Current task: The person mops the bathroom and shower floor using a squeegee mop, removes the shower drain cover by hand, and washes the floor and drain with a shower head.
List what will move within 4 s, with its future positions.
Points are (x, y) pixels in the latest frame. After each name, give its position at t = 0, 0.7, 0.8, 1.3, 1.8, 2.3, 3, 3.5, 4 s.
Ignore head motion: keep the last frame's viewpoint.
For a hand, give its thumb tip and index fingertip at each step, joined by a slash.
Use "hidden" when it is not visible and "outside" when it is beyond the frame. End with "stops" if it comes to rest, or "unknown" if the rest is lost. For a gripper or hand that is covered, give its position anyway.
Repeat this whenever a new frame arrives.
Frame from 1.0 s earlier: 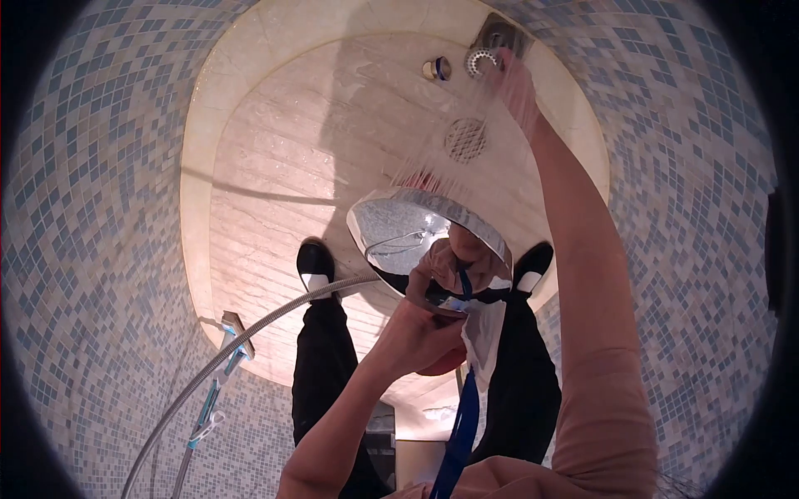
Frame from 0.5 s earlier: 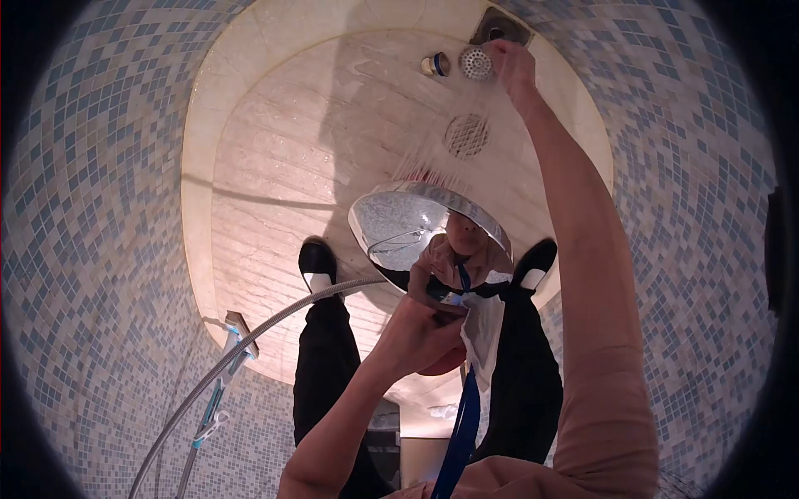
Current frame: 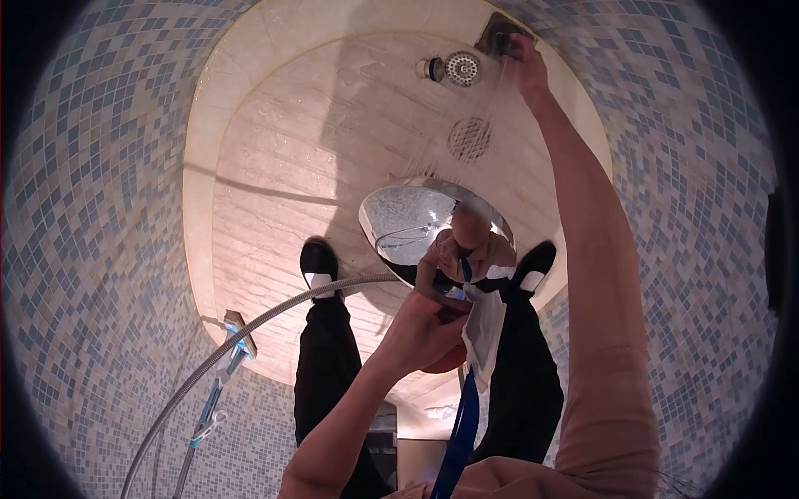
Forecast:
chrome shower head: (436, 235) (440, 231) (434, 231) (401, 221) (366, 215) (383, 229) (426, 227) (423, 231) (430, 230)
small round perforated metal drain strainer: (462, 67) (458, 42) (456, 48) (486, 50) (514, 151) (498, 172) stops
round slotted metal drain cover: (468, 138) (468, 138) (468, 138) (468, 138) (468, 138) (454, 95) (412, 85) stops
left hand: (468, 320)/(471, 305) (470, 312)/(472, 303) (467, 312)/(468, 304) (453, 330)/(454, 298) (443, 303)/(451, 287) (441, 314)/(443, 304) (454, 322)/(458, 307) stops
right hand: (496, 52)/(500, 39) (475, 40)/(472, 44) (474, 39)/(471, 43) (502, 54)/(498, 57) (519, 154)/(523, 160) (466, 105)/(479, 76) (497, 57)/(500, 38) (446, 69)/(452, 63) (434, 89)/(452, 50)

